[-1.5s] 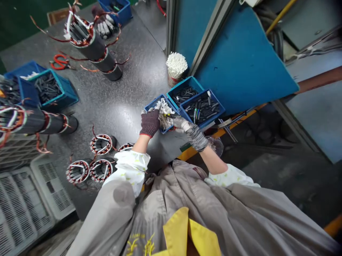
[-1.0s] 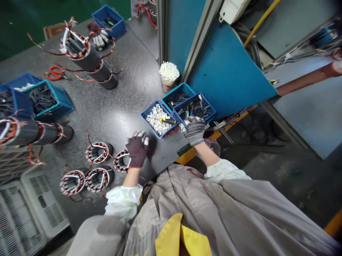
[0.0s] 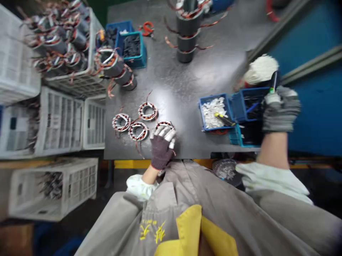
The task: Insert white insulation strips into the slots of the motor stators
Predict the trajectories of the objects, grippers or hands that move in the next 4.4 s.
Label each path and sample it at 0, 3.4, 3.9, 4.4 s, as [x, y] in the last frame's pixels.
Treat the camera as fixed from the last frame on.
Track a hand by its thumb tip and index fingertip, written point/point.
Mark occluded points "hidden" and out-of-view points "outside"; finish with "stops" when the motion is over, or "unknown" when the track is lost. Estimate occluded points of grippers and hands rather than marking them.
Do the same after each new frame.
black and green marker: [274, 83] [141, 121] [141, 134] [122, 119]
right hand: [252, 89]/[240, 101] [141, 121]/[143, 122] [138, 137]/[140, 136] [123, 121]/[127, 122]

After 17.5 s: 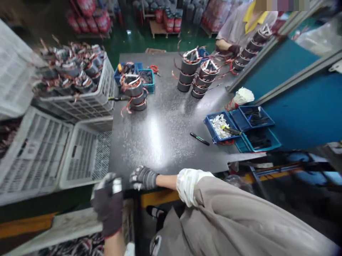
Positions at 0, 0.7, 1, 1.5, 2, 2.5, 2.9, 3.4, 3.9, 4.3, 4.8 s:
dark blue tray of black sleeves: [256, 117] [256, 117] [256, 117] [256, 117] [256, 117] [257, 116] [275, 125] [282, 124] stops
stack of wound motor stators: [203, 82] [205, 80] [201, 82] [198, 94] [188, 126] [186, 132] [186, 129] [189, 130] [197, 127] [189, 131] [190, 131]
copper-wound motor stator: [209, 70] [209, 67] [204, 69] [199, 84] [185, 118] [181, 125] [180, 125] [181, 127] [190, 123] [183, 127] [185, 127]
bunch of black insulation sleeves: hidden hidden hidden hidden hidden hidden hidden hidden [244, 111] [208, 115] [204, 117]
left hand: [114, 181]/[110, 177] [215, 75]/[210, 69] [213, 76]/[203, 74] [208, 92]/[198, 90] [183, 130]/[181, 130] [192, 132]/[180, 127] [192, 131]/[180, 134] [191, 133]/[180, 138] [189, 120]/[185, 117] [185, 120]/[183, 116] [185, 120]/[184, 116]
right hand: [132, 188]/[128, 181] [192, 146]/[186, 140] [191, 141]/[191, 136] [194, 143]/[190, 138] [205, 145]/[202, 142] [239, 135]/[239, 132] [266, 127]/[262, 124] [232, 108]/[240, 115] [243, 107]/[240, 114] [209, 112]/[207, 114] unknown

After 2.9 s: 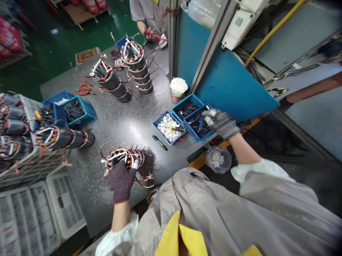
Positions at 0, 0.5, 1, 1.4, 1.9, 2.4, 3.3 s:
bunch of black insulation sleeves: hidden hidden [168, 123] [142, 139] [140, 143] [138, 146] hidden
left hand: [134, 161]/[128, 165] [134, 163]/[129, 170] [114, 167]/[116, 158] [120, 157]/[122, 149] stops
right hand: [204, 118]/[202, 113] [177, 103]/[186, 108] [163, 124]/[170, 124] [139, 139]/[143, 136] unknown

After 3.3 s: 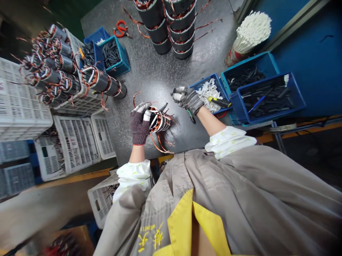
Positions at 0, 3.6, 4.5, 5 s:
stack of wound motor stators: [160, 122] [153, 126] [155, 124] [157, 122]
copper-wound motor stator: [152, 119] [147, 124] [144, 124] [134, 143]
bunch of black insulation sleeves: hidden [149, 110] [158, 103] [161, 116]

